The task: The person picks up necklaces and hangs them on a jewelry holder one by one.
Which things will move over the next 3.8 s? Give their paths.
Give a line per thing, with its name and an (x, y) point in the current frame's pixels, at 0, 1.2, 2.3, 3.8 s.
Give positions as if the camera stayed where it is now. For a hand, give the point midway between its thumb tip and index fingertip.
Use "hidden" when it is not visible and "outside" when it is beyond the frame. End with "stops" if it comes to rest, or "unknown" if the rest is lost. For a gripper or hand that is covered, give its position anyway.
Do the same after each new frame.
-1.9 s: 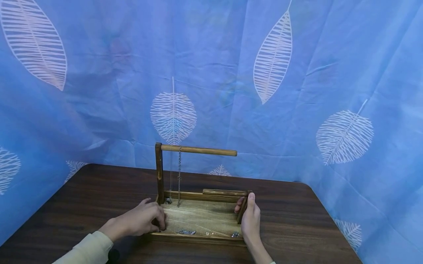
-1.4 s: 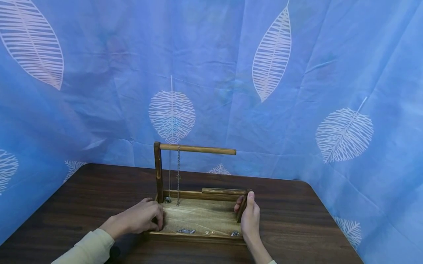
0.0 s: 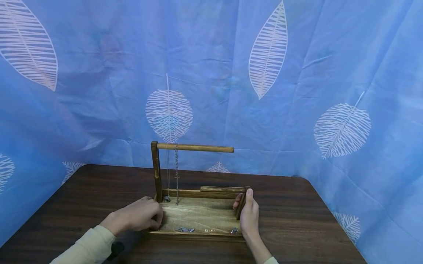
thin silver necklace with small pendant: hidden (158, 221) (159, 205) (166, 195)
left hand: (164, 227) (164, 204) (169, 177) (172, 156)

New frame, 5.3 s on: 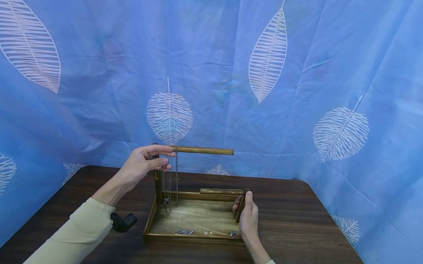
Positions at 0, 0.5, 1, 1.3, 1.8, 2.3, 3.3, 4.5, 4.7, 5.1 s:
thin silver necklace with small pendant: (167, 188) (174, 186) (188, 186) (194, 184) (208, 184) (216, 182) (230, 188) (228, 179) (227, 180) (222, 179)
left hand: (176, 154) (185, 155) (196, 154) (205, 152) (217, 152) (226, 153) (243, 156) (245, 150) (242, 150) (233, 149)

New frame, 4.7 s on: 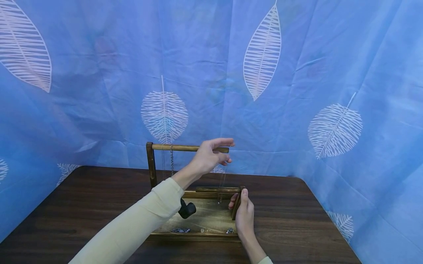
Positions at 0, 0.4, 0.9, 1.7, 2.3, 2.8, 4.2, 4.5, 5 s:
thin silver necklace with small pendant: (222, 178) (217, 177) (207, 177) (190, 176) (181, 175) (188, 173) (185, 175) stops
left hand: (237, 148) (228, 147) (218, 148) (201, 145) (194, 145) (193, 148) (190, 165) (187, 170) (193, 210)

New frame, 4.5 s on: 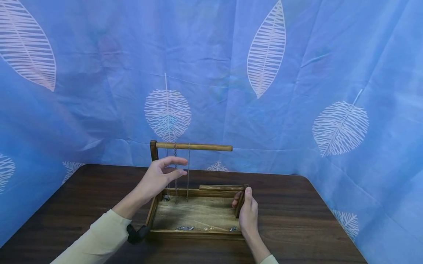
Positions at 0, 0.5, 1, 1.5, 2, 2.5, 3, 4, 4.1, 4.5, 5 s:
silver necklace with white beads: (184, 227) (184, 227) (184, 227) (188, 228) (188, 229) (187, 225) (186, 218) (183, 195) (182, 191) (176, 179) (173, 178)
left hand: (191, 168) (197, 209) (194, 227) (189, 229) (190, 229) (192, 218) (189, 202) (184, 169) (183, 166) (179, 150) (182, 153)

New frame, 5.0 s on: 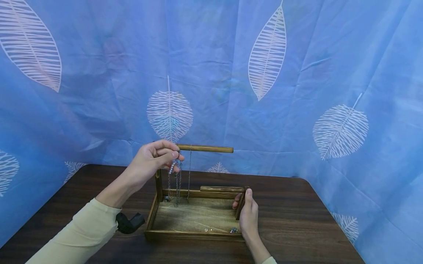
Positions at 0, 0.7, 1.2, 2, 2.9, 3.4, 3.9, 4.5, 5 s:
silver necklace with white beads: (175, 177) (174, 179) (172, 176) (173, 175) (189, 176) (202, 176) (208, 179) (214, 180) (222, 179)
left hand: (183, 153) (185, 156) (183, 153) (185, 151) (202, 155) (215, 156) (222, 159) (228, 161) (236, 161)

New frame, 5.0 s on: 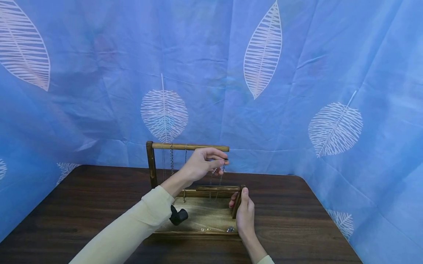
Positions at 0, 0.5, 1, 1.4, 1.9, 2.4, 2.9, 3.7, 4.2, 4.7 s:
silver necklace with white beads: (217, 178) (224, 180) (226, 179) (228, 174) (228, 168) (224, 167) (214, 166) (203, 166) (198, 166) (197, 167)
left hand: (232, 160) (238, 162) (241, 160) (242, 155) (242, 151) (237, 147) (226, 146) (214, 147) (209, 146) (208, 151)

